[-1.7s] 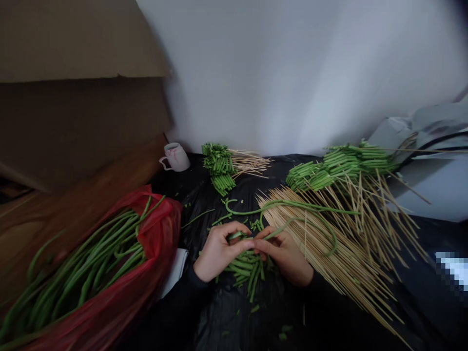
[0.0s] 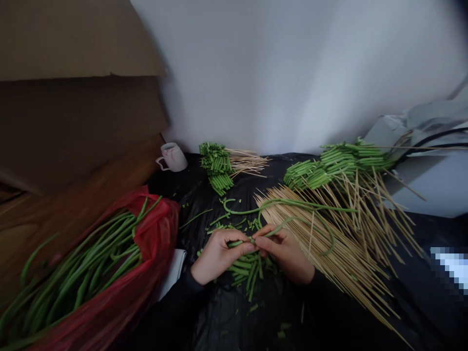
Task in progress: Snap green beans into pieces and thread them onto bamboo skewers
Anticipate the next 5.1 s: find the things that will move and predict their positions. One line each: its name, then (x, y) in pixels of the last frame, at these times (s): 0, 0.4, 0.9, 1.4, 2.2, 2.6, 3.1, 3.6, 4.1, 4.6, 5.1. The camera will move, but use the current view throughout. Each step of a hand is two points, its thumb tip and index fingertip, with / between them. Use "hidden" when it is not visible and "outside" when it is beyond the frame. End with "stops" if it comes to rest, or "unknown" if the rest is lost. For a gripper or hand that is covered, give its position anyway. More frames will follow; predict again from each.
long green bean: (275, 230) (277, 226) (277, 224) (278, 238) (286, 225) (277, 214) (282, 234) (283, 228) (269, 228) (276, 232) (274, 235)
left hand: (255, 247)/(251, 250) (246, 232)/(253, 236) (255, 247)/(250, 252) (236, 223)/(236, 226) (253, 250)/(247, 255) (258, 253)/(250, 257) (218, 211)/(217, 223) (231, 219)/(239, 228) (254, 250)/(248, 261) (250, 236)/(246, 244) (213, 208)/(213, 222)
right hand: (258, 238)/(257, 238) (267, 230)/(267, 233) (266, 229)/(265, 230) (246, 253)/(249, 249) (262, 234)/(261, 235) (258, 237)/(260, 238) (255, 243)/(258, 245) (254, 243)/(255, 244) (260, 235)/(261, 238) (260, 237)/(263, 239) (253, 243)/(256, 244)

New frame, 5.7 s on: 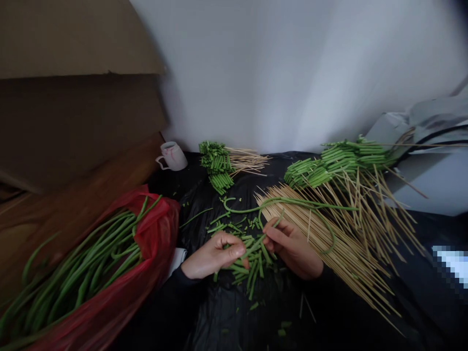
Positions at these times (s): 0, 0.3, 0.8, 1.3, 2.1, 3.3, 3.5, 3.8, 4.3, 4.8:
long green bean: (265, 234) (264, 237) (257, 236) (263, 241) (252, 241) hidden hidden hidden hidden hidden
left hand: (247, 245)/(246, 266) (257, 254)/(254, 264) (242, 228)/(241, 236) (232, 220)/(237, 230) (258, 251)/(254, 260) (210, 205)/(212, 212) (226, 214)/(228, 218) (244, 232)/(246, 225) (225, 215)/(224, 212) (239, 225)/(232, 223)
right hand: (265, 230)/(266, 233) (257, 244)/(259, 247) (258, 240)/(258, 238) (253, 249)/(254, 246) (255, 244)/(251, 247) (274, 224)/(270, 229) (250, 214)/(244, 211) (249, 213)/(246, 214) (251, 228)/(246, 221) (250, 224)/(252, 236)

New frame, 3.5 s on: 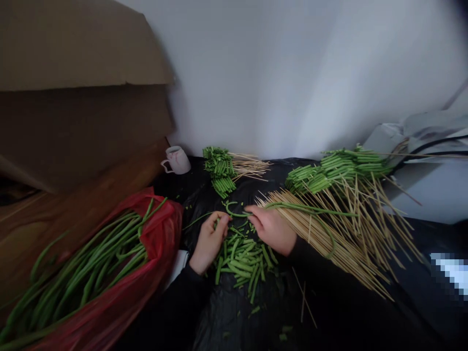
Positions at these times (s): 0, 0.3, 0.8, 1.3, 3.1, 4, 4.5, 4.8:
long green bean: (291, 206) (290, 207) (292, 207) (293, 204) (306, 217) (290, 206) (303, 219) (303, 223)
left hand: (231, 217)/(232, 221) (248, 236)/(250, 228) (230, 218)/(228, 215) (244, 228)/(237, 225) (214, 210)/(218, 212) (256, 254)/(253, 258) (248, 233)/(248, 237) (245, 229)/(246, 231)
right hand: (254, 218)/(247, 214) (252, 217)/(249, 218) (255, 231)/(250, 225) (254, 227)/(256, 239) (257, 229)/(255, 229) (254, 242)/(251, 241) (255, 235)/(259, 235) (254, 234)/(257, 234)

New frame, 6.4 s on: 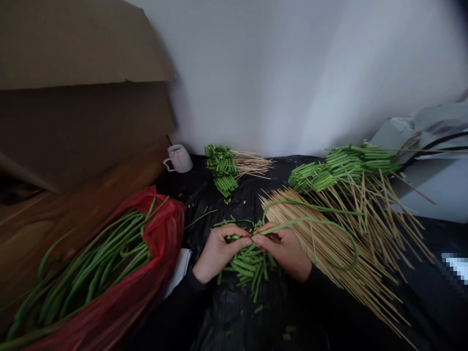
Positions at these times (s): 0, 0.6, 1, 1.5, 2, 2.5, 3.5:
long green bean: (311, 220) (292, 219) (302, 226) (305, 238) (300, 230) (292, 219) (287, 224)
left hand: (252, 241)/(251, 239) (256, 245)/(256, 247) (252, 235)/(252, 236) (242, 224)/(243, 225) (246, 229)/(247, 232) (252, 239)/(247, 234) (243, 229)/(241, 234)
right hand: (253, 238)/(255, 238) (256, 235)/(257, 236) (259, 232)/(262, 233) (251, 241)/(253, 239) (256, 235)/(255, 234) (260, 228)/(257, 227) (259, 238)/(257, 240)

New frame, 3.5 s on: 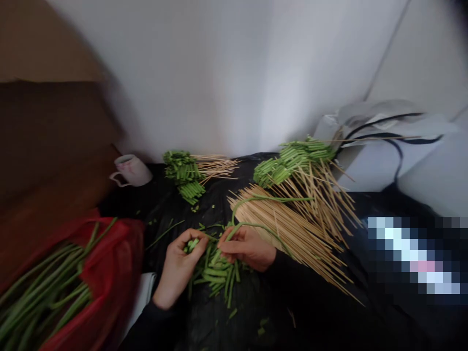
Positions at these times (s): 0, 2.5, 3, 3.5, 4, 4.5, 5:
long green bean: (247, 224) (263, 217) (258, 220) (247, 211) (251, 213) (248, 225) (260, 227)
right hand: (219, 246)/(220, 248) (226, 229)/(229, 230) (221, 239)/(224, 233) (234, 219)/(230, 220) (224, 235)/(224, 236) (218, 246)/(220, 246) (220, 239)/(226, 241)

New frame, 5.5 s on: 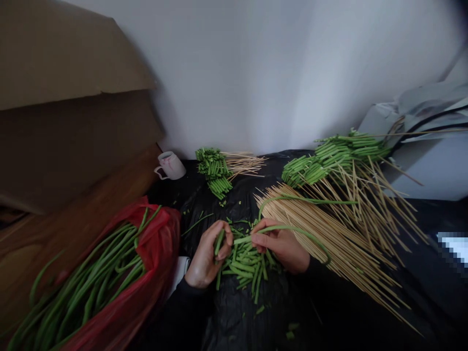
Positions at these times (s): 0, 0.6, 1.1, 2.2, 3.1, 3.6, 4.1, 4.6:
long green bean: (289, 228) (282, 215) (274, 223) (281, 230) (259, 221) (257, 218) (262, 229) (266, 235)
left hand: (226, 222)/(230, 233) (246, 240)/(249, 250) (254, 248)/(251, 252) (213, 217)/(215, 224) (244, 237)/(248, 246) (255, 254)/(250, 258) (253, 247)/(249, 253) (228, 223)/(227, 234)
right hand: (251, 237)/(253, 237) (257, 227)/(257, 231) (252, 232)/(257, 234) (250, 236)/(251, 236) (254, 237)/(256, 241) (250, 241)/(252, 240) (252, 234)/(257, 235) (249, 239)/(251, 238)

